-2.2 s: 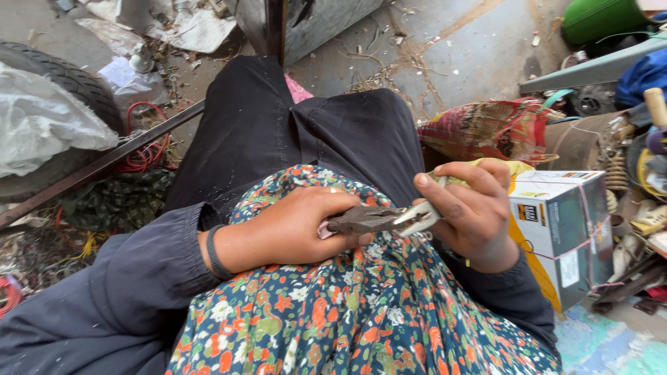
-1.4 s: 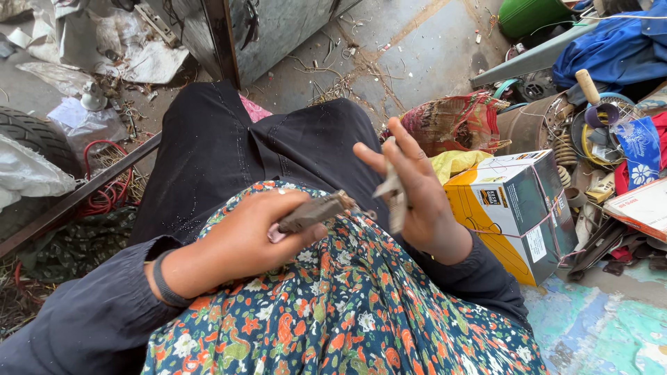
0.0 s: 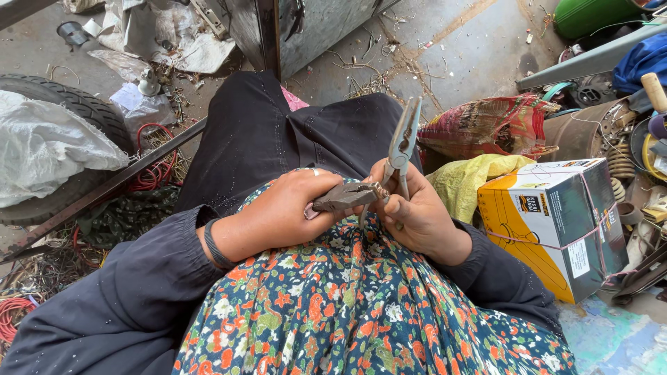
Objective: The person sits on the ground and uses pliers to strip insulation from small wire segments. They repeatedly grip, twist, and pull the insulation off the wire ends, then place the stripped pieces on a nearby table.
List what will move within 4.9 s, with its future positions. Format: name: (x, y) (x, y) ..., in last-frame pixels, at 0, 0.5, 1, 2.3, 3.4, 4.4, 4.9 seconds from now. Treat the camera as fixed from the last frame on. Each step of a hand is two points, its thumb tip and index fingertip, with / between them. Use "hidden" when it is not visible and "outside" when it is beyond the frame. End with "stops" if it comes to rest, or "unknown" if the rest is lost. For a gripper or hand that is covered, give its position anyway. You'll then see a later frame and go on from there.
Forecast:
dark combination pliers with red handles: (337, 199) (319, 183) (307, 169) (297, 176) (294, 166) (304, 170) (305, 174)
silver needle-nose pliers: (398, 159) (407, 175) (393, 166) (361, 210) (360, 192) (361, 197) (359, 202)
small metal component with copper contact: (379, 192) (360, 160) (353, 153) hidden hidden (347, 168) hidden
left hand: (344, 214)/(351, 199) (339, 207)/(327, 198) (322, 187)/(306, 176) (286, 187)/(290, 161) (290, 182)/(290, 160) (303, 189)/(295, 164) (313, 190)/(299, 174)
right hand: (396, 202)/(376, 181) (399, 189)/(394, 149) (407, 195)/(399, 169) (395, 216)/(363, 214) (379, 208)/(374, 181) (371, 237)/(370, 193) (359, 225)/(341, 205)

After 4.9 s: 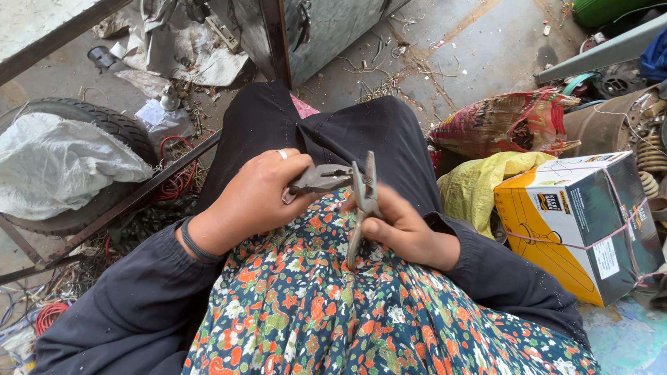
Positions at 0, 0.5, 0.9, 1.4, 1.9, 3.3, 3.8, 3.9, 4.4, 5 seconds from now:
dark combination pliers with red handles: (311, 179) (306, 175) (309, 183) (303, 178) (301, 175) (299, 204) (286, 218) (285, 220) (291, 246) (293, 187)
silver needle-nose pliers: (366, 205) (359, 200) (359, 217) (349, 218) (348, 212) (361, 223) (356, 230) (356, 230) (351, 257) (358, 215)
left hand: (318, 195)/(304, 180) (318, 191)/(307, 173) (308, 197)/(308, 174) (309, 186)/(307, 167) (312, 185)/(308, 167) (297, 218)/(309, 200) (297, 242)/(294, 238) (297, 247)/(293, 240) (277, 282)/(261, 269) (296, 199)/(295, 182)
right hand: (365, 228)/(348, 209) (374, 230)/(338, 231) (375, 227)/(379, 252) (369, 222)/(375, 251) (367, 217)/(332, 234) (368, 239)/(377, 269) (364, 245)/(377, 274) (364, 247)/(377, 275) (360, 275)/(371, 289) (372, 231)/(326, 238)

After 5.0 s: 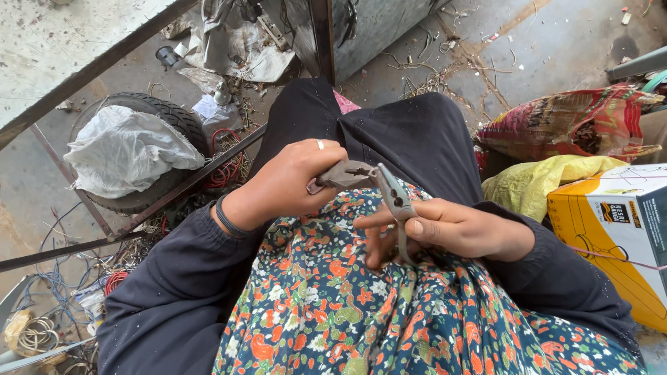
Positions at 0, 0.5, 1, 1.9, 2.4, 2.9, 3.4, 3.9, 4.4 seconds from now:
dark combination pliers with red handles: (338, 175) (340, 177) (342, 185) (343, 197) (331, 213) (344, 176) (341, 166) (345, 172) (348, 174)
silver needle-nose pliers: (401, 207) (394, 211) (391, 216) (400, 216) (398, 228) (417, 196) (401, 203) (395, 199) (399, 205)
small metal component with copper contact: (373, 173) (373, 173) hidden hidden hidden (381, 162) (378, 160) hidden hidden
left hand: (339, 188)/(339, 170) (340, 191)/(340, 172) (346, 196)/(355, 174) (346, 214)/(355, 205) (338, 237)/(334, 235) (358, 192)/(347, 186) (339, 178)/(342, 161) (349, 180)/(348, 164) (344, 178)/(348, 159)
right hand: (415, 224)/(368, 228) (399, 229)/(357, 226) (403, 232)/(361, 246) (405, 236)/(399, 268) (404, 249)/(405, 278) (423, 212)/(380, 246) (407, 214)/(367, 239) (403, 210)/(385, 254) (406, 215)/(398, 255)

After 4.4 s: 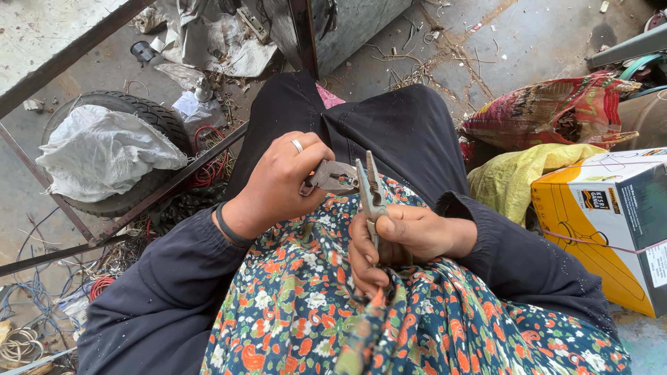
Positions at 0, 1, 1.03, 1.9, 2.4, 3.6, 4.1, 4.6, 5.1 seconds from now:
dark combination pliers with red handles: (326, 176) (328, 184) (328, 184) (333, 194) (317, 118) (268, 171) (239, 166) (257, 174) (296, 183)
silver needle-nose pliers: (375, 207) (385, 198) (385, 198) (387, 193) (444, 126) (336, 184) (358, 156) (376, 116) (403, 82)
small metal component with copper contact: hidden hidden hidden hidden (342, 81) (276, 139) (243, 135) (275, 144) (324, 160)
left hand: (323, 181)/(325, 161) (336, 199)/(337, 179) (338, 201)/(334, 185) (335, 229)/(324, 229) (337, 156)/(331, 152) (301, 186)/(293, 187) (272, 175)/(265, 183) (283, 181)/(269, 185) (311, 195)/(300, 193)
right hand: (382, 218)/(377, 258) (382, 218)/(399, 246) (382, 218)/(399, 246) (391, 207)/(406, 237) (433, 132)/(414, 162) (339, 211)/(325, 210) (356, 184)/(333, 175) (373, 131)/(339, 132) (406, 92)/(369, 94)

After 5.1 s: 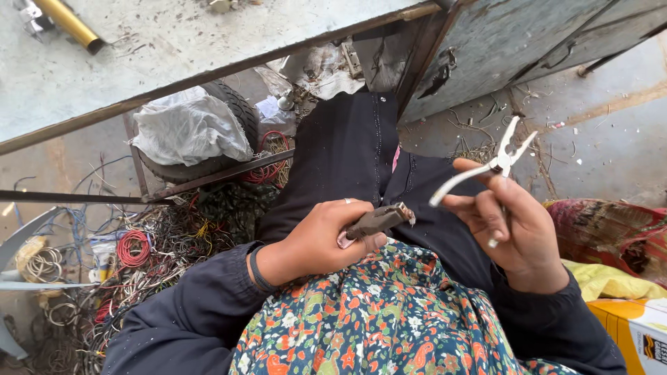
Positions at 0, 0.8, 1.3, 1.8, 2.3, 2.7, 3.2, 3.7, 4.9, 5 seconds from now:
dark combination pliers with red handles: (369, 223) (355, 215) (358, 211) (364, 209) (377, 210) (383, 217) (379, 217) (375, 216) (362, 169) (365, 172)
silver needle-nose pliers: (501, 164) (522, 168) (450, 172) (503, 162) (457, 214) (448, 209) (450, 211) (408, 223) (431, 201) (456, 195)
small metal component with copper contact: (404, 211) (385, 199) (388, 191) (397, 187) (414, 192) (429, 206) (421, 205) (413, 204) (391, 136) (395, 141)
left hand: (382, 241)/(368, 233) (373, 234)/(360, 229) (377, 228)/(358, 226) (381, 226)/(365, 224) (390, 229)/(382, 217) (392, 237)/(377, 230) (389, 237)/(375, 229) (389, 236)/(382, 222) (377, 198)/(367, 195) (378, 202)/(368, 199)
right hand: (502, 174)/(460, 161) (529, 193)/(492, 162) (440, 186)/(429, 194) (516, 180)/(487, 202) (442, 237)/(435, 218) (441, 226)/(441, 199) (438, 239)/(462, 218) (419, 226)/(439, 219) (425, 230)/(412, 227) (443, 220)/(430, 211)

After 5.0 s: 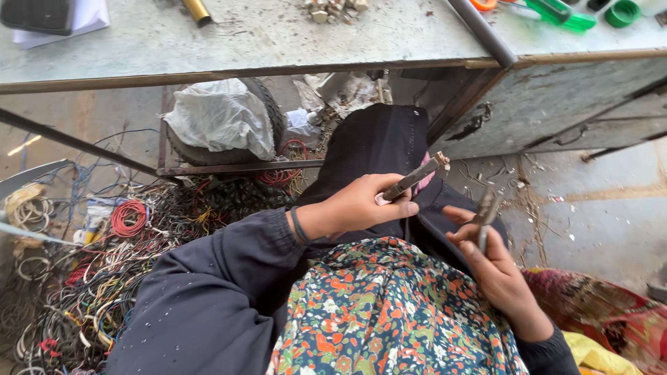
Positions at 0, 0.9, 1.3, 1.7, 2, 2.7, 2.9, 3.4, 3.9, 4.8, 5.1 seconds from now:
dark combination pliers with red handles: (407, 181) (412, 230) (408, 233) (411, 240) (416, 247) (408, 262) (405, 276) (403, 279) (428, 223) (406, 276) (427, 231)
silver needle-nose pliers: (483, 221) (473, 239) (475, 245) (478, 253) (483, 254) (483, 270) (477, 289) (476, 296) (494, 243) (478, 291) (519, 249)
small metal component with copper contact: (442, 159) hidden hidden hidden hidden (452, 271) (445, 295) (443, 305) (468, 228) (447, 296) (469, 239)
left hand: (415, 210)/(403, 207) (418, 252)/(405, 238) (416, 254)/(403, 239) (419, 260)/(408, 245) (423, 271)/(420, 262) (409, 289)/(400, 284) (390, 302)/(383, 297) (381, 300)/(372, 295) (431, 239)/(420, 223) (398, 303)/(393, 289) (432, 251)/(419, 238)
right hand: (466, 242)/(455, 231) (468, 251)/(474, 237) (465, 248)/(496, 249) (465, 239)/(491, 233) (467, 233)/(493, 236) (463, 234)/(496, 243) (457, 247)/(492, 254) (459, 246)/(493, 252) (487, 241)/(509, 210) (462, 252)/(481, 250) (492, 245)/(535, 242)

